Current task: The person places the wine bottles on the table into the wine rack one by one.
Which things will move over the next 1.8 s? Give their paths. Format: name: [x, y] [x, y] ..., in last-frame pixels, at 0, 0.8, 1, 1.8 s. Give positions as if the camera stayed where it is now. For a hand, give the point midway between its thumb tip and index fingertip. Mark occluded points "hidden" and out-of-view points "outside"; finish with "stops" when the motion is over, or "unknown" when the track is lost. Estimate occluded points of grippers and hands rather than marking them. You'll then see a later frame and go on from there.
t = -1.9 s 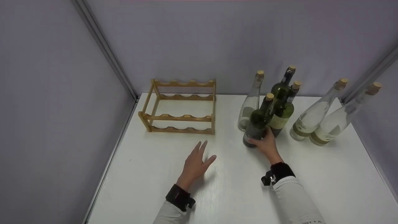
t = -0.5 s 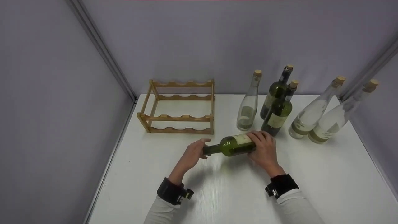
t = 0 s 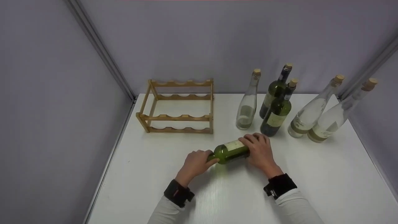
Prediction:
green wine bottle with cream label: [229, 151] [225, 151] [219, 151] [200, 152]
left hand: [214, 161] [209, 162] [204, 163] [185, 161]
right hand: [242, 147] [238, 147] [236, 146] [233, 146]

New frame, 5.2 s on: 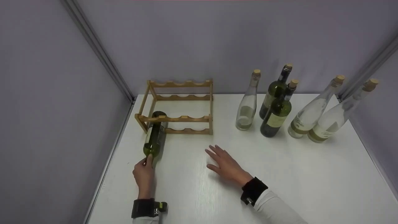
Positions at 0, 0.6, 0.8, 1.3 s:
green wine bottle with cream label: [154, 138] [156, 133] [156, 135] [157, 130]

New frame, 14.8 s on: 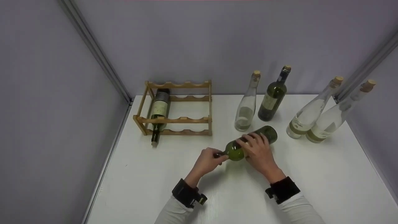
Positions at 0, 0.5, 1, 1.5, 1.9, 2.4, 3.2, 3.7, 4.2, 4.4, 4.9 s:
green wine bottle with cream label: [244, 147] [241, 147] [234, 149] [219, 148] [212, 150] [200, 155] [181, 156] [172, 154] [168, 153] [166, 152] [169, 146]
left hand: [227, 158] [225, 159] [217, 160] [203, 159] [195, 162] [182, 168] [165, 173] [157, 174] [155, 173] [155, 172] [159, 167]
right hand: [241, 146] [238, 146] [233, 151] [239, 147] [236, 148] [231, 150] [221, 153] [215, 156] unknown

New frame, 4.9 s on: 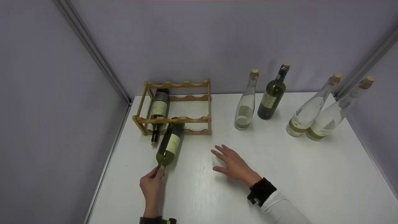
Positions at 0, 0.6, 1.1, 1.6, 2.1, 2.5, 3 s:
green wine bottle with cream label: [169, 146] [172, 138] [174, 136] [175, 129] [175, 121] [176, 116] [177, 115]
left hand: [160, 167] [165, 158] [171, 159] [173, 152] [173, 144] [174, 139] [174, 136]

